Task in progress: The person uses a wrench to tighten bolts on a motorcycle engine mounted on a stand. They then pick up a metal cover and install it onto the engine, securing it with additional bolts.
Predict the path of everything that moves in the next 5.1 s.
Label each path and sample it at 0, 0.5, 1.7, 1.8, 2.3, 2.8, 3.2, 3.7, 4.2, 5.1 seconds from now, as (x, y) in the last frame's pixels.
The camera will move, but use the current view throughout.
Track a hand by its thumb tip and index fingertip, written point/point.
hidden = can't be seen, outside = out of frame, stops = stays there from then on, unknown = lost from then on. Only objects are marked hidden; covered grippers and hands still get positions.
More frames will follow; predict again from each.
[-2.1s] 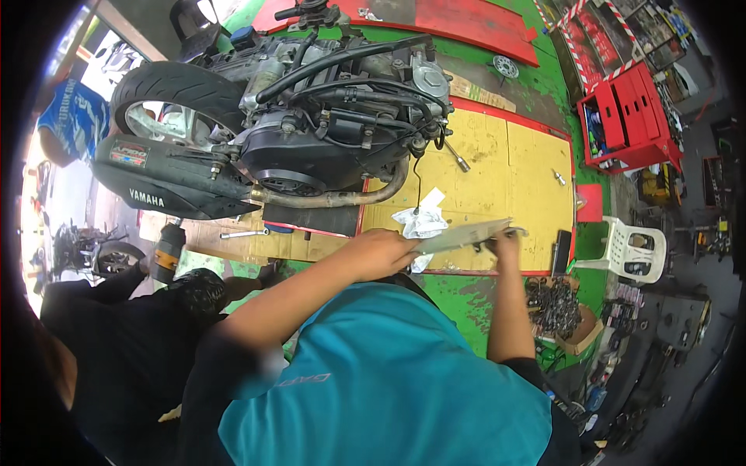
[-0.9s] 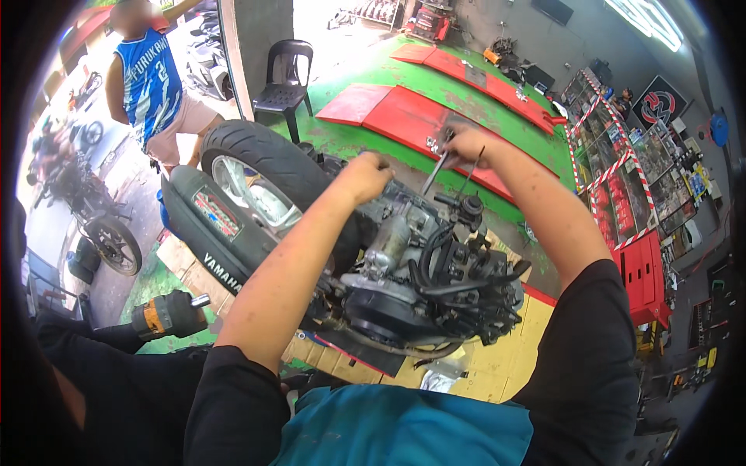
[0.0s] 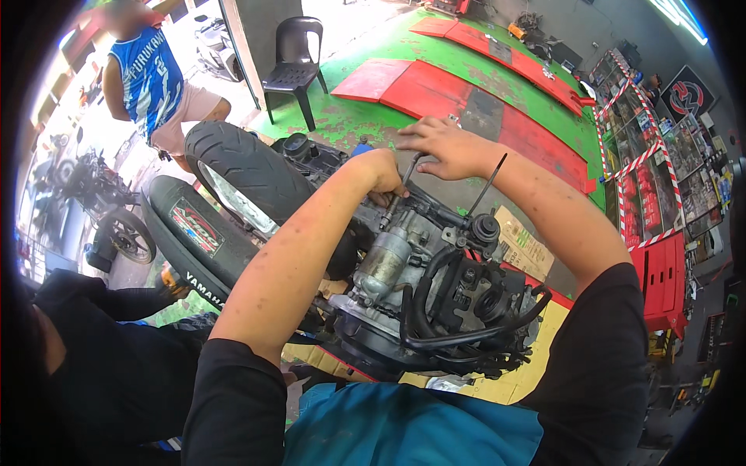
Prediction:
left hand: (405, 196)/(390, 195) (402, 194)/(391, 194) (402, 196)/(390, 183) (402, 197)/(393, 184) (402, 197)/(392, 183) (407, 193)/(398, 179) (402, 194)/(395, 180) (403, 192)/(394, 183) stops
right hand: (418, 167)/(400, 148) (418, 179)/(410, 174) (426, 179)/(418, 178) (424, 178)/(415, 176) (419, 177)/(410, 172) (423, 182)/(413, 175) (424, 177)/(414, 174) (421, 180)/(414, 177) stops

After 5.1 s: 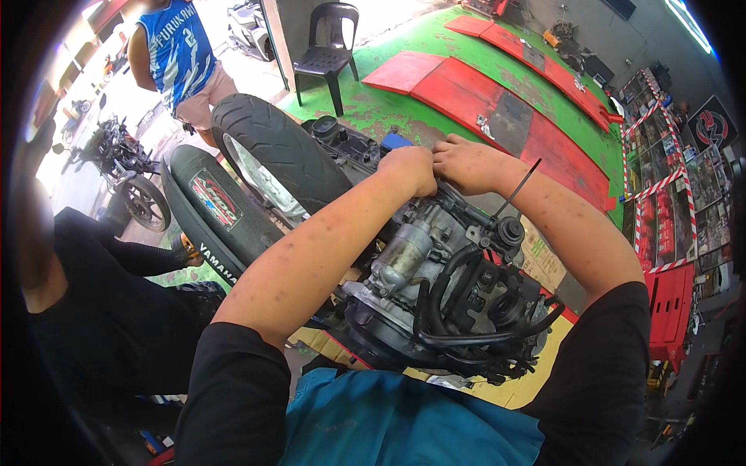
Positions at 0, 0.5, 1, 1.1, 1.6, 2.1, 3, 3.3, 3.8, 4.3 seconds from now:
left hand: (431, 191)/(417, 178) (436, 193)/(420, 174) (429, 196)/(409, 200) (429, 193)/(411, 198) (437, 192)/(417, 185) (423, 203)/(414, 201) (417, 212)/(420, 191) (417, 201)/(417, 199) (433, 192)/(418, 183) (424, 207)/(413, 199)

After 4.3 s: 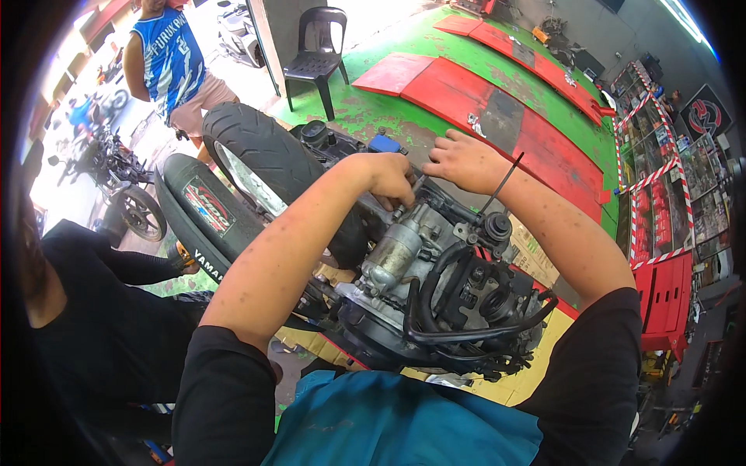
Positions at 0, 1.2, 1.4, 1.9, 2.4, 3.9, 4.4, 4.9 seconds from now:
translucent cover plate with metal bracket: hidden (453, 364) (456, 357) (457, 359) (493, 424) (618, 433) (642, 342) (638, 275)
L-shaped socket wrench: (418, 184) (456, 394) (469, 376) (470, 386) (471, 452) (605, 454) (647, 363) (656, 286)
left hand: (415, 207)/(405, 200) (394, 180)/(396, 170) (406, 166)/(407, 156) (408, 97)/(423, 80) (631, 384)/(636, 364) (609, 438)/(604, 431) (625, 364)/(621, 354) (630, 303)/(624, 293)
right hand: (445, 172)/(435, 170) (451, 389)/(465, 389) (463, 373)/(468, 378) (467, 385)/(462, 389) (472, 448)/(463, 446) (605, 454)/(606, 454) (645, 364)/(647, 356) (655, 289)/(649, 286)

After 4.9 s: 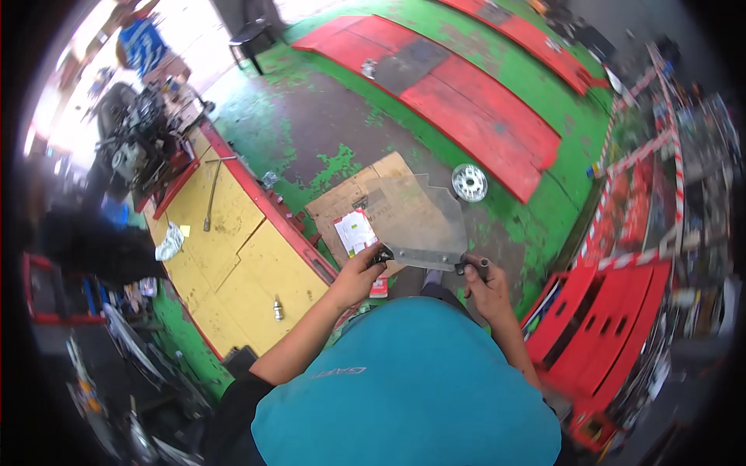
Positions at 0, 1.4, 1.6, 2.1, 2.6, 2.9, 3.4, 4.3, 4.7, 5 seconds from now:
translucent cover plate with metal bracket: (420, 223) (184, 79) (163, 62) (134, 72) (120, 112) (124, 121) (125, 121) (122, 123) (120, 124) (127, 119)
L-shaped socket wrench: (478, 267) (233, 19) (204, 20) (162, 53) (142, 101) (144, 103) (144, 107) (137, 115) (137, 114) (145, 103)
left hand: (384, 268)/(386, 248) (191, 75)/(188, 77) (169, 73)/(165, 77) (126, 90)/(121, 93) (110, 138)/(107, 137) (117, 145)/(116, 148) (115, 145)/(113, 139) (149, 102)/(148, 107) (144, 112)/(139, 117) (147, 112)/(142, 116)
right hand: (463, 268)/(459, 260) (225, 24)/(220, 36) (197, 23)/(192, 39) (159, 62)/(154, 67) (143, 99)/(137, 106) (146, 102)/(129, 112) (146, 104)/(136, 111) (139, 112)/(129, 122) (139, 110)/(126, 121) (148, 102)/(128, 112)

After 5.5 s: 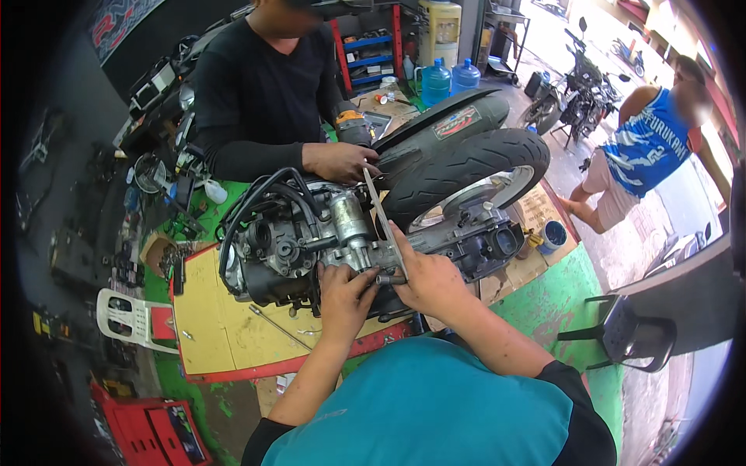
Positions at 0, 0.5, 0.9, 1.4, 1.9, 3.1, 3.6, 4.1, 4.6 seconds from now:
translucent cover plate with metal bracket: (384, 219) (394, 206) (380, 203) (374, 200) (383, 198) (384, 203) (386, 198) (375, 196) (368, 190)
L-shaped socket wrench: (392, 280) (397, 268) (386, 261) (380, 259) (413, 253) (418, 217) (434, 223) (410, 220) (388, 217)
left hand: (375, 288)/(376, 271) (376, 283)/(371, 269) (371, 277)/(363, 265) (373, 273)/(363, 268) (374, 273)/(370, 257) (384, 263)/(372, 256) (389, 263)/(375, 256) (381, 258)/(371, 252) (372, 257)/(365, 254)
right hand: (400, 284)/(397, 221) (399, 275)/(407, 223) (390, 270)/(396, 209) (384, 261)/(389, 206) (405, 264)/(407, 195) (415, 238)/(396, 187) (431, 244)/(410, 193) (414, 239)/(391, 189) (393, 230)/(372, 183)

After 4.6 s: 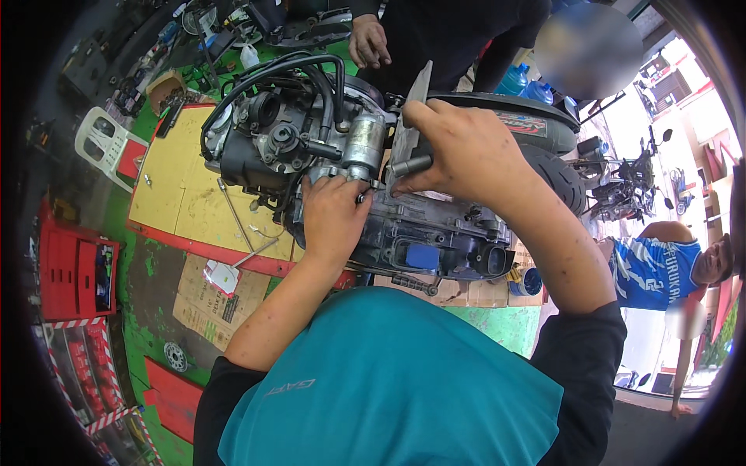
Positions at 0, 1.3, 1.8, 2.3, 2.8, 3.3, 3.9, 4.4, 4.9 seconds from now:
translucent cover plate with metal bracket: (409, 126) (417, 134) (415, 132) (418, 122) (399, 132) (404, 139) (398, 137) (402, 125) (408, 129)
L-shaped socket wrench: (411, 165) (436, 178) (428, 179) (411, 198) (396, 220) (390, 223) (372, 216) (371, 197) (376, 194)
left hand: (366, 195)/(361, 187) (363, 201)/(358, 183) (362, 204)/(361, 185) (365, 201)/(365, 184) (358, 210)/(362, 191) (361, 213)/(363, 194) (353, 210)/(351, 194) (353, 205)/(359, 184) (349, 203)/(359, 182)
right hand: (408, 181)/(418, 121) (424, 197)/(438, 137) (419, 194)/(433, 137) (415, 211)/(413, 121) (388, 212)/(417, 145) (386, 213)/(412, 155) (373, 220)/(411, 151) (373, 207)/(418, 145) (375, 202)/(425, 144)

